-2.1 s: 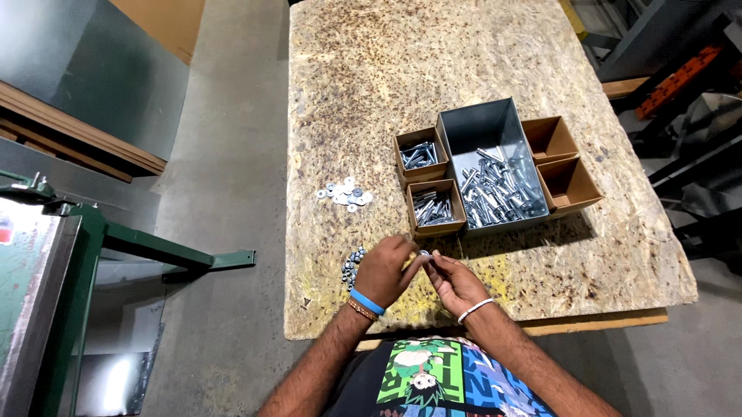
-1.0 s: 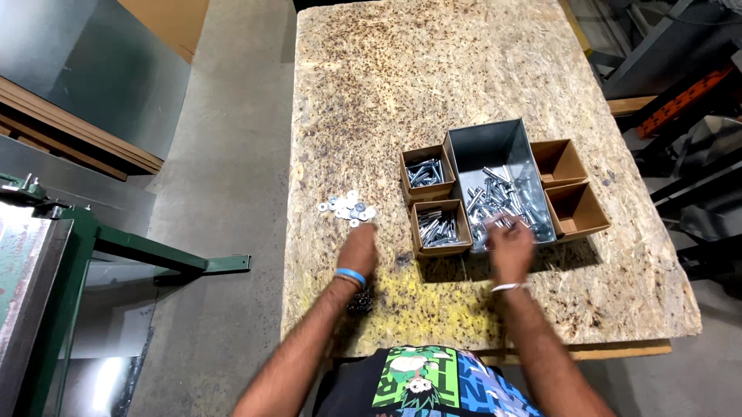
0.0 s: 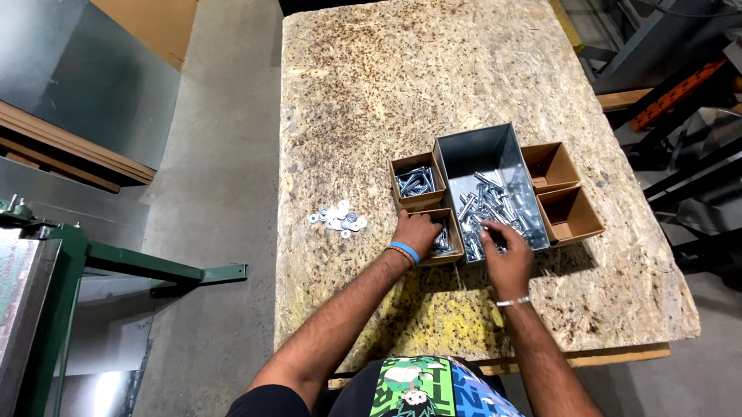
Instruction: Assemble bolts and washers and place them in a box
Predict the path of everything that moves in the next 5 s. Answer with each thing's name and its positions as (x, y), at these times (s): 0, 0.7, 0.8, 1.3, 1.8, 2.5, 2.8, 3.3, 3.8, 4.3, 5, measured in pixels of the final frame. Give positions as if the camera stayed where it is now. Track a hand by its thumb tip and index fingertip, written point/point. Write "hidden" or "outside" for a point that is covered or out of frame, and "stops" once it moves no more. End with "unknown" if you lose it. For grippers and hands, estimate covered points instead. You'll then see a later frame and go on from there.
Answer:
metal sleeve: (492, 235) (446, 229) (449, 229) (457, 244) (462, 247) (438, 263) (412, 283) (413, 290) (426, 284) (429, 282) (417, 306)
steel bolt: hidden hidden hidden hidden hidden (417, 212) (386, 236) (411, 269) (424, 279) (428, 278) (407, 301)
flat washer: hidden hidden hidden hidden hidden hidden hidden hidden hidden (384, 239) (407, 301)
left hand: (431, 237)/(438, 233) (436, 238)/(427, 222) (436, 234)/(431, 220) (437, 177)/(434, 175) (417, 175)/(415, 177) (424, 214)/(417, 185) (385, 230)/(374, 208) (400, 261)/(404, 258) (362, 230)/(355, 224) (387, 240)/(388, 233) (391, 297)/(392, 284)
right hand: (483, 236)/(483, 224) (445, 234)/(443, 224) (452, 230)/(450, 221) (461, 235)/(456, 228) (467, 239)/(460, 232) (438, 256)/(430, 245) (410, 277)/(401, 267) (414, 286)/(411, 267) (430, 279)/(425, 275) (432, 276)/(430, 277) (411, 297)/(408, 295)

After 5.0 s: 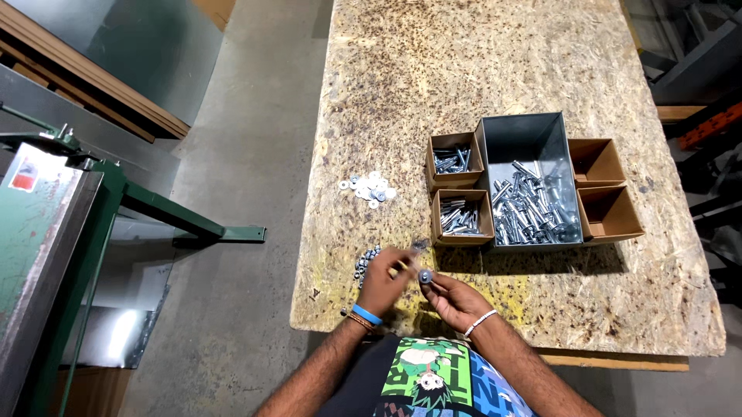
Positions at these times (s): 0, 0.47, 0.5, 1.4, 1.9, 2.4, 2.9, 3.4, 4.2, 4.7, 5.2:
metal sleeve: (434, 284) (439, 282) (439, 283) (444, 275) (445, 276) (449, 276) (447, 273) (459, 270) hidden hidden hidden
flat washer: (424, 277) (428, 274) (428, 274) (438, 267) (439, 266) (440, 264) (441, 264) (453, 267) hidden hidden hidden
steel nut: hidden hidden hidden (434, 268) (438, 266) (441, 264) (440, 264) (452, 267) hidden hidden hidden
metal sleeve: hidden hidden hidden hidden hidden hidden hidden hidden (527, 216) (489, 223) (477, 212)
thin metal tube: hidden hidden hidden hidden hidden hidden hidden hidden hidden (442, 198) (462, 216)
left hand: (412, 267)/(415, 255) (380, 254)/(378, 251) (380, 252)/(379, 249) (437, 272)/(441, 264) (440, 275)/(446, 272) (446, 271)/(439, 262) (446, 266)/(430, 260) (445, 268)/(443, 264) (457, 210)/(461, 207) (434, 189)/(429, 189) (451, 199)/(445, 199)
right hand: (429, 274)/(426, 272) (436, 272)/(432, 271) (436, 272)/(432, 271) (445, 260)/(439, 260) (445, 265)/(440, 262) (449, 264)/(446, 263) (450, 259)/(444, 259) (459, 258)/(462, 266) (509, 220)/(523, 205) (481, 222)/(485, 211) (476, 211)/(475, 204)

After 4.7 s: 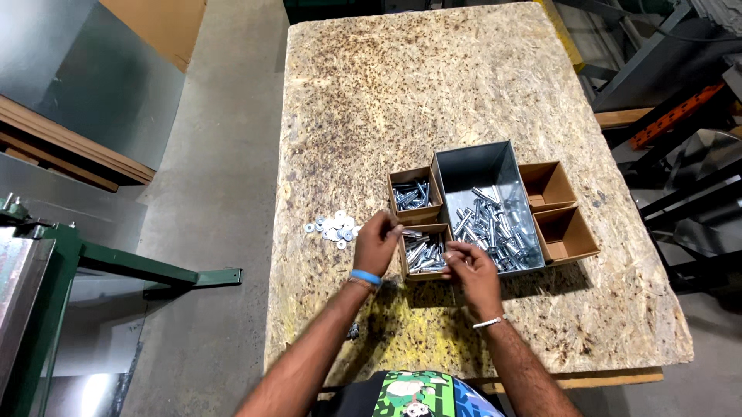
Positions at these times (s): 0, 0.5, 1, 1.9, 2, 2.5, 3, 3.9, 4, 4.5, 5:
metal sleeve: (457, 255) (444, 246) (450, 259) (425, 278) (414, 285) (394, 305) (403, 302) (422, 298) (425, 297) (413, 318) (414, 322)
thin metal tube: (409, 234) (430, 252) hidden hidden hidden hidden hidden hidden hidden hidden hidden
steel bolt: hidden hidden hidden (405, 225) (396, 240) (376, 266) (402, 280) (422, 294) (424, 293) (414, 304) (405, 315)
flat washer: hidden hidden hidden hidden hidden hidden hidden hidden (364, 253) (400, 318) (405, 315)
left hand: (400, 225)/(395, 226) (417, 235)/(412, 234) (417, 194)/(414, 194) (407, 221)/(398, 200) (397, 235)/(391, 214) (376, 262)/(365, 243) (403, 283)/(401, 277) (353, 246)/(350, 244) (377, 254)/(375, 251) (401, 310)/(398, 305) (363, 293)/(365, 285)
right hand: (449, 255)/(452, 243) (443, 246)/(441, 238) (451, 256)/(452, 241) (425, 276)/(423, 255) (414, 283)/(411, 263) (393, 303)/(390, 277) (406, 292)/(404, 267) (425, 292)/(423, 284) (427, 290)/(424, 284) (403, 306)/(402, 304) (407, 307)/(405, 308)

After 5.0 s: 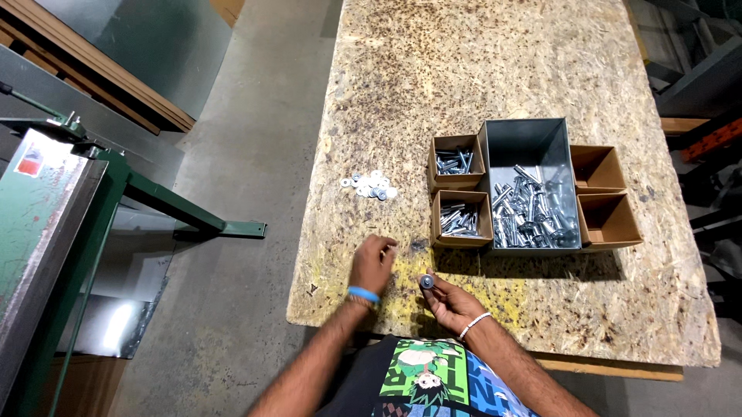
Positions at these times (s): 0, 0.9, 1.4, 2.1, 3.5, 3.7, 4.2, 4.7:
left hand: (391, 251)/(394, 245) (436, 273)/(439, 266) (435, 279)/(437, 275) (437, 281)/(430, 279) (434, 279)/(436, 277) (437, 281)/(440, 280) (434, 278)/(448, 269) (445, 276)/(442, 260)
right hand: (431, 274)/(428, 276) (440, 268)/(437, 267) (437, 271)/(434, 270) (437, 271)/(435, 270) (443, 270)/(441, 270) (444, 272)/(442, 271) (441, 270)/(438, 270) (444, 265)/(441, 266)

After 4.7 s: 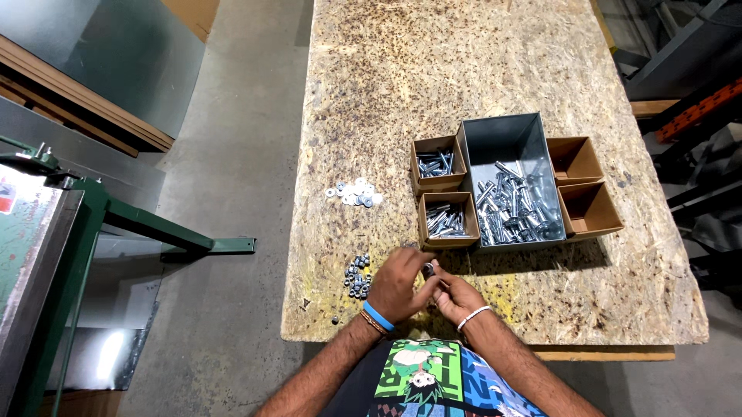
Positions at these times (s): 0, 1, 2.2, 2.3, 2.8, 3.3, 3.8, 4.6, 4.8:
metal sleeve: hidden hidden (511, 225) (514, 222) (481, 216) (476, 212) (482, 224) (459, 244) (451, 256)
steel bolt: hidden hidden hidden hidden hidden hidden hidden (408, 224) (404, 251)
left hand: (437, 276)/(434, 260) (436, 266)/(439, 263) (453, 227)/(455, 232) (454, 230)/(461, 231) (446, 210)/(442, 199) (455, 213)/(456, 207) (435, 169)/(432, 172) (401, 230)/(411, 226) (413, 251)/(411, 241)
right hand: (436, 263)/(433, 265) (449, 255)/(451, 265) (502, 223)/(502, 212) (504, 220)/(506, 210) (473, 219)/(483, 204) (477, 214)/(474, 205) (485, 222)/(481, 218) (456, 248)/(457, 241) (439, 259)/(441, 250)

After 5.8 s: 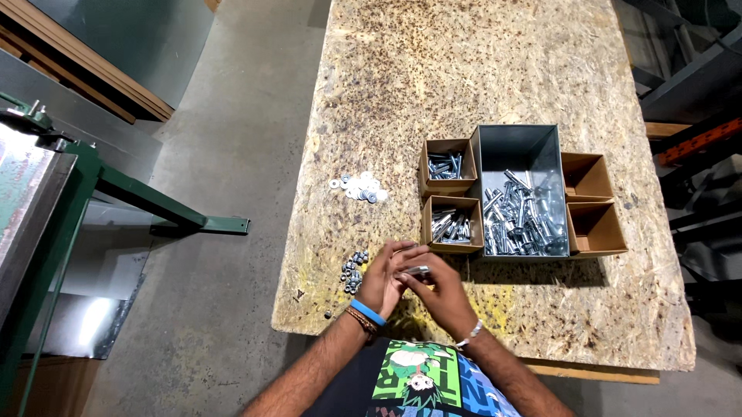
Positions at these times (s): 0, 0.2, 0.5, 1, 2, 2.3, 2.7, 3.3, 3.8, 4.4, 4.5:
metal sleeve: (415, 271) (410, 276) (429, 268) (436, 272) (420, 281) (418, 279) (421, 280) (430, 279) stops
steel bolt: (423, 270) (411, 275) (437, 266) (442, 267) (421, 271) (415, 272) (417, 273) (418, 269) hidden hidden hidden
left hand: (389, 240)/(410, 244) (372, 230)/(406, 241) (394, 218)/(389, 210) (368, 204)/(364, 197) (409, 278)/(414, 280) (357, 250)/(354, 246) (370, 255)/(361, 252) (423, 272)/(420, 259) (421, 278)/(429, 269) (424, 270)/(427, 265) (421, 267)/(429, 269)
right hand: (401, 277)/(399, 268) (399, 276)/(394, 267) (416, 270)/(412, 260) (424, 278)/(420, 266) (412, 289)/(407, 286) (408, 284)/(406, 282) (415, 284)/(410, 276) (423, 284)/(416, 275) stops

